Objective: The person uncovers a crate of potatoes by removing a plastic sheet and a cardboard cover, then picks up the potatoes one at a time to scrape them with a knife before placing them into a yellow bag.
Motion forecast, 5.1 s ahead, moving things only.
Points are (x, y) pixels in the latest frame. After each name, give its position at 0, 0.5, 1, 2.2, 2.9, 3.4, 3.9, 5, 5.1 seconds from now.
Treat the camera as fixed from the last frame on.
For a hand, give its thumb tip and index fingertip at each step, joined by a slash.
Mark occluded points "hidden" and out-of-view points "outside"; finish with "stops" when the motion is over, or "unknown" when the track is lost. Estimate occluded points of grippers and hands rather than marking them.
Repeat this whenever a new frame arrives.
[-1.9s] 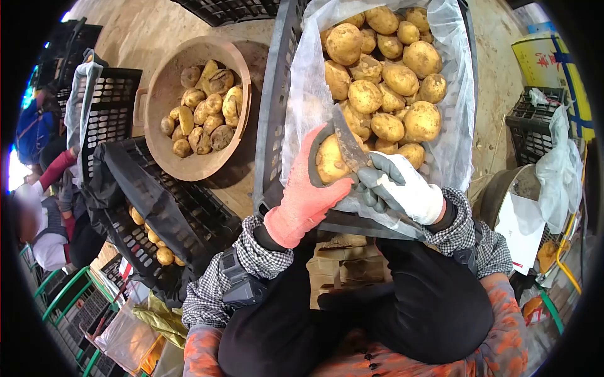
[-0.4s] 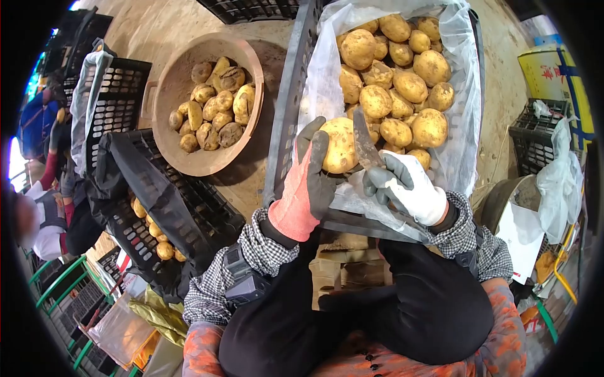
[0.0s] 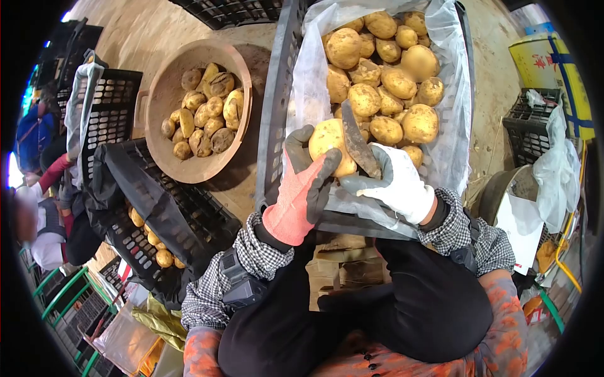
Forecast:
knife with wooden handle: (362, 151) (419, 149) hidden hidden (461, 172) (448, 172) (445, 172) (454, 173) (455, 172)
round yellow potato: (331, 147) (329, 153) (190, 300) hidden hidden hidden hidden hidden hidden
round yellow potato: (363, 100) (363, 100) hidden hidden (366, 97) (325, 173) (153, 259) hidden hidden
round yellow potato: (386, 129) (386, 129) (386, 129) (386, 129) (386, 129) (386, 129) (386, 129) (332, 159) (263, 176)
left hand: (338, 168)/(319, 133) (325, 174)/(315, 120) (180, 310)/(177, 283) (104, 353)/(90, 344) (365, 117)/(376, 89) (320, 196)/(324, 134) (152, 268)/(153, 249) (302, 161)/(330, 137) (237, 197)/(260, 166)
right hand: (350, 191)/(359, 155) (411, 134)/(408, 136) (443, 149)/(432, 131) (422, 184)/(427, 172) (441, 184)/(434, 173) (433, 178)/(427, 167) (431, 178)/(427, 164) (439, 183)/(432, 169) (436, 179)/(430, 171)

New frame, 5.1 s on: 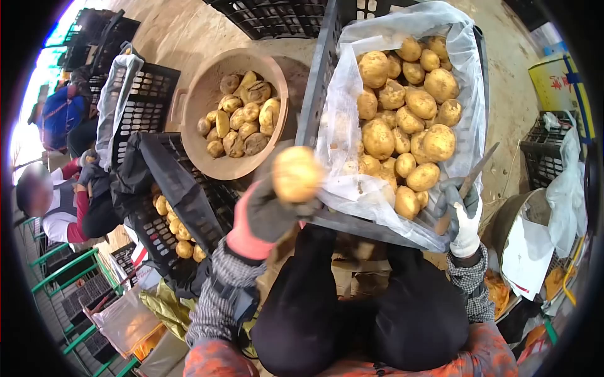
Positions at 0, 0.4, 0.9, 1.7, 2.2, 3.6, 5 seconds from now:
knife with wooden handle: (465, 187) (465, 213) (485, 204) (472, 208) (469, 210) (426, 189) (485, 189)
oval yellow potato: (423, 176) (423, 176) (428, 177) (211, 216) (170, 267) hidden hidden
oval potato with dirt patch: (407, 202) (407, 202) (407, 202) (407, 202) (407, 202) (341, 176) hidden
left hand: (272, 190)/(294, 165) (187, 222)/(190, 197) (423, 185)/(422, 163) (184, 204)/(223, 188) (172, 263)/(163, 256) (341, 201)/(329, 152) (170, 228)/(158, 209)
right hand: (448, 191)/(444, 185) (475, 187)/(463, 189) (499, 189)/(483, 189) (486, 188)/(470, 188) (483, 192)/(468, 188) (426, 198)/(409, 205) (488, 191)/(465, 185)

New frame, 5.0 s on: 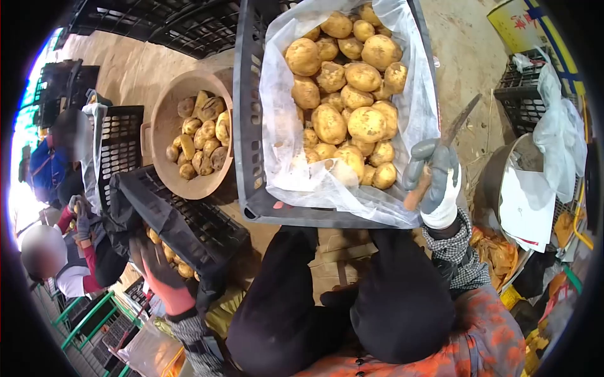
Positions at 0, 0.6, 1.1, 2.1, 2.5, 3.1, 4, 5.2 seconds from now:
knife with wooden handle: (440, 151) (438, 160) (428, 167) (442, 153) (444, 152) (389, 149) (387, 142) (410, 164)
large round yellow potato: (367, 124) (372, 126) (210, 209) hidden hidden hidden hidden hidden
large oblong yellow potato: (328, 123) (328, 123) (328, 123) (335, 128) (342, 126) (352, 164) (339, 153) (193, 252)
left hand: (153, 254)/(141, 240) (367, 149)/(379, 111) (178, 212)/(197, 180) (329, 130)/(343, 112) (329, 136)/(338, 115) (355, 180)/(353, 134) (325, 157)/(333, 133) (177, 273)/(180, 240)
right hand: (443, 153)/(416, 152) (435, 161)/(424, 149) (433, 158)/(418, 154) (444, 152)/(416, 156) (446, 154)/(419, 158) (392, 168)/(377, 152) (392, 151)/(378, 166) (413, 152)/(398, 152)

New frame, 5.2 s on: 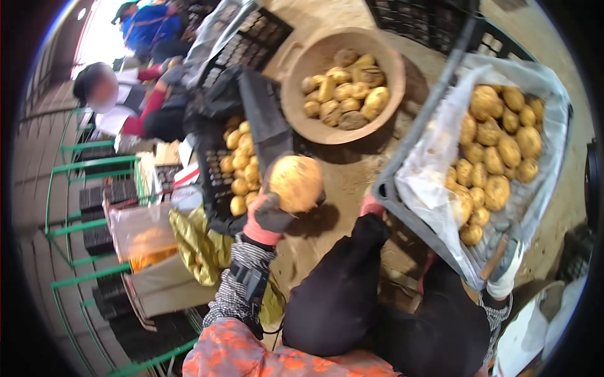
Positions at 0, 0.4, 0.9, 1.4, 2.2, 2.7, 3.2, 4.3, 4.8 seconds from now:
knife with wooden handle: (505, 240) (508, 234) (536, 240) (535, 240) (503, 219) (509, 196) hidden (519, 199) (473, 192)
large oblong yellow potato: (295, 184) (258, 195) hidden hidden hidden hidden hidden hidden hidden
oval yellow potato: (460, 205) (460, 205) (461, 208) (462, 220) (435, 167) (267, 229) hidden hidden hidden
dirt-patched yellow potato: (509, 151) (509, 151) (509, 151) (509, 151) (509, 151) hidden hidden (466, 165) (458, 176)
left hand: (269, 193)/(287, 164) (236, 191)/(235, 180) (468, 219)/(476, 192) (469, 228)/(478, 206) (425, 193)/(444, 140) (239, 249)/(239, 224) (105, 232)/(100, 221) (463, 145)/(472, 156) (458, 197)/(465, 158)
right hand: (513, 234)/(502, 226) (515, 229)/(507, 221) (540, 245)/(524, 234) (539, 243)/(521, 233) (504, 220)/(491, 221) (505, 205)/(499, 203) (514, 215)/(505, 207) (519, 204)/(502, 202) (475, 208)/(472, 198)

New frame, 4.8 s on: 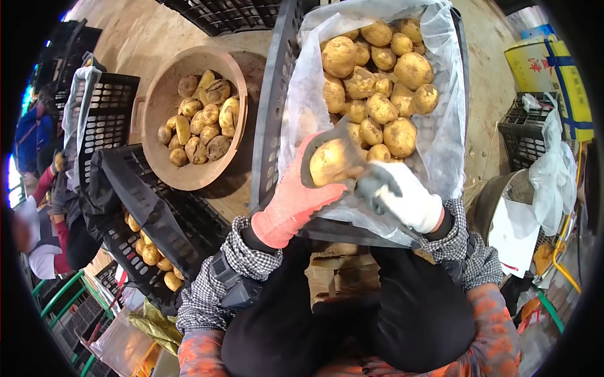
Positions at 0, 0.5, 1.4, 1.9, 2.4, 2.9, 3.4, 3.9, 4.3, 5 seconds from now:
knife with wooden handle: (363, 168) (354, 176) (381, 150) (373, 158) (411, 151) (455, 144) (445, 162) (361, 176) (366, 174) (394, 159)
dirt-patched yellow potato: (334, 162) (339, 161) (347, 156) (339, 146) (296, 161) hidden hidden hidden hidden hidden
large plump yellow potato: (340, 56) (340, 56) (340, 56) (340, 56) (340, 56) (340, 56) (346, 61) (330, 152) (337, 165) (343, 158)
left hand: (344, 189)/(334, 136) (346, 178)/(330, 131) (353, 193)/(328, 125) (349, 182)/(314, 117) (294, 208)/(256, 138) (161, 255)/(146, 238) (337, 77)/(355, 46) (332, 186)/(307, 108) (330, 190)/(329, 130) (340, 193)/(325, 123)
right hand: (373, 186)/(365, 173) (376, 190)/(363, 169) (383, 179)/(370, 139) (377, 171)/(366, 188) (411, 157)/(394, 157) (468, 127)/(447, 125) (461, 126)/(442, 125) (381, 195)/(364, 202) (376, 183)/(367, 205) (403, 169)/(381, 193)

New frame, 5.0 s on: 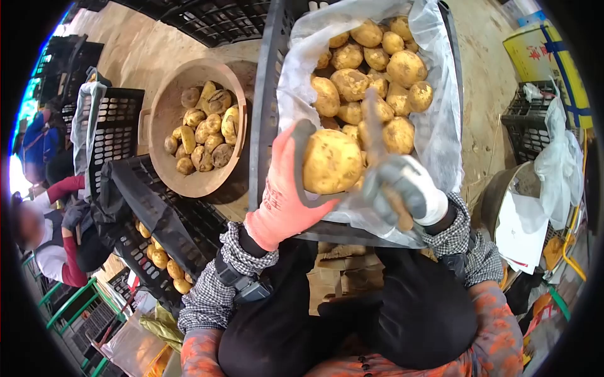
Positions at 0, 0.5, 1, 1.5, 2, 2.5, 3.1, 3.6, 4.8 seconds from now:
knife with wooden handle: (380, 160) (367, 166) (353, 171) (356, 170) (340, 190) (370, 165) (412, 171) (457, 149) (348, 178)
large plump yellow potato: (331, 162) (325, 166) (325, 157) (323, 155) (329, 153) (327, 161) (147, 255) hidden hidden
oblong yellow potato: (324, 96) (324, 96) (324, 96) (324, 96) (324, 96) (324, 96) (324, 96) (324, 96) (329, 169)
left hand: (332, 196)/(310, 129) (299, 148)/(330, 140) (310, 151)/(324, 133) (307, 154)/(320, 130) (313, 161)/(320, 143) (333, 188)/(321, 133) (146, 260)/(135, 246) (327, 135)/(339, 101) (321, 169)/(322, 143)
right hand: (388, 170)/(371, 194) (369, 170)/(358, 197) (358, 191)/(349, 201) (361, 184)/(352, 202) (355, 201)/(348, 208) (375, 170)/(363, 199) (419, 134)/(400, 145) (480, 127)/(468, 121) (363, 194)/(356, 193)

